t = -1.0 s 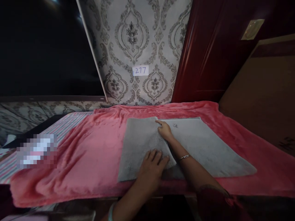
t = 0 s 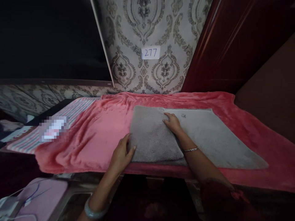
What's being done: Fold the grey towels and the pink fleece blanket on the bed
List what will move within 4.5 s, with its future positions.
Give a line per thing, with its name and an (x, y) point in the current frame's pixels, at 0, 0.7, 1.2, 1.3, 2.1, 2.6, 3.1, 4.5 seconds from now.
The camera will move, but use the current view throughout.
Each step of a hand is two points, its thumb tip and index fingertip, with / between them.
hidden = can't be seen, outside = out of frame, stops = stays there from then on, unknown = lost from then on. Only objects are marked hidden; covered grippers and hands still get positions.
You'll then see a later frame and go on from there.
grey towel: (190, 135) (179, 134) (163, 133) (156, 131) (139, 135) (144, 137) (146, 134) (146, 134)
left hand: (133, 145)/(130, 134) (135, 149)/(130, 134) (136, 152)/(139, 139) (129, 148)/(132, 135) (98, 150)/(98, 141) (133, 156)/(134, 144) (128, 156)/(134, 148) (124, 153)/(126, 141)
right hand: (163, 121)/(163, 114) (149, 116)/(146, 111) (152, 106)/(153, 104) (150, 99)/(152, 97) (130, 119)/(130, 113) (137, 129)/(134, 121) (138, 128)/(131, 122) (120, 133)/(115, 126)

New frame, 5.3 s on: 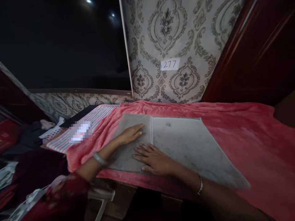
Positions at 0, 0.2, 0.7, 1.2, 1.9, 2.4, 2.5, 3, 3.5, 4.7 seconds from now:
left hand: (142, 133)/(144, 127) (147, 125)/(147, 118) unknown
right hand: (140, 172)/(133, 157) (142, 174)/(134, 159) (147, 182)/(137, 166) (143, 164)/(135, 156) (130, 173)/(122, 160) (138, 197)/(128, 173) (148, 181)/(138, 163) (207, 151)/(200, 145) (202, 152)/(196, 148) (197, 124)/(192, 121)

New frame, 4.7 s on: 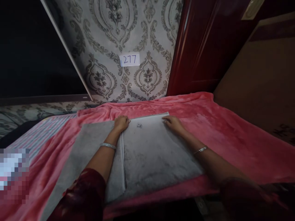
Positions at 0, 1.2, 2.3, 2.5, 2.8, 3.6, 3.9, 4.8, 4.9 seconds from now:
left hand: (129, 121)/(128, 121) (130, 121)/(129, 122) (128, 121)/(128, 122) (128, 121)/(128, 122) (128, 120)/(128, 121) (128, 121)/(128, 122) (128, 121)/(128, 121) (136, 145)/(135, 135) (140, 166)/(139, 148)
right hand: (165, 122)/(161, 119) (155, 144)/(149, 145) (167, 117)/(165, 115) (167, 117)/(167, 116) (168, 113)/(167, 114) (153, 126)/(154, 119) (160, 128)/(160, 121) (190, 149)/(186, 141) (191, 148)/(186, 140)

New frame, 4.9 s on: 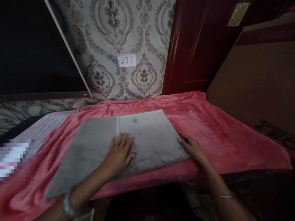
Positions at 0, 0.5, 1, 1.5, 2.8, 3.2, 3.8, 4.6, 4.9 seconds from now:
grey towel: (126, 142) (128, 145) (129, 145) (116, 151) (106, 148) (106, 147) (105, 147) (104, 147) (102, 148)
left hand: (133, 155)/(133, 139) (135, 163)/(136, 147) (136, 165)/(139, 150) (115, 152)/(123, 142) (93, 131)/(95, 128) (96, 126)/(96, 124) (87, 134)/(84, 130) (72, 159)/(73, 153) (69, 166)/(68, 151)
right hand: (179, 139)/(176, 134) (186, 144)/(184, 137) (179, 147)/(177, 144) (156, 127)/(152, 126) (96, 196)/(89, 184) (114, 181)/(103, 174) (121, 175)/(110, 170) (124, 176)/(111, 174) (124, 181)/(112, 174)

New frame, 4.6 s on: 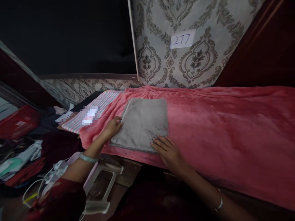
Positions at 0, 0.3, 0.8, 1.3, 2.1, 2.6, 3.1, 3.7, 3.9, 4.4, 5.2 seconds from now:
grey towel: (144, 123) (144, 123) (144, 123) (143, 123) (163, 126) (172, 131) (173, 132) (172, 125) (175, 123) (178, 122) (174, 125)
left hand: (122, 124)/(122, 120) (121, 128)/(120, 117) (121, 147)/(126, 136) (116, 145)/(122, 136) (134, 22)/(131, 15) (161, 101)/(161, 100) (162, 101)/(156, 92) (159, 102)/(155, 97) (157, 107)/(152, 101) (155, 126)/(151, 115) (178, 157)/(186, 138)
right hand: (160, 151)/(150, 145) (160, 154)/(151, 145) (160, 150)/(150, 142) (158, 146)/(150, 142) (248, 21)/(254, 3) (203, 103)/(198, 104) (199, 106)/(204, 95) (198, 107)/(199, 102) (201, 118)/(203, 110) (206, 137)/(207, 123) (184, 135)/(178, 125)

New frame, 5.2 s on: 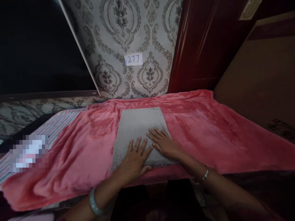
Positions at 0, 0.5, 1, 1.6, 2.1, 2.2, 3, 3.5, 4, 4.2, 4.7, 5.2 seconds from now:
left hand: (151, 169)/(154, 147) (148, 166)/(157, 155) (147, 166)/(157, 155) (169, 153)/(177, 142) (168, 153)/(178, 143) (168, 153)/(178, 144) (147, 173)/(153, 156) (147, 177)/(154, 158) (138, 173)/(143, 157) (139, 176)/(142, 158) (142, 176)/(143, 159) (129, 171)/(133, 156)
right hand: (153, 144)/(146, 135) (144, 130)/(140, 122) (158, 110)/(157, 106) (157, 109)/(157, 110) (156, 109)/(159, 112) (156, 110)/(159, 112) (138, 134)/(132, 129) (137, 119)/(135, 114) (127, 135)/(121, 128) (123, 138)/(117, 132) (123, 119)/(121, 115) (124, 138)/(120, 129)

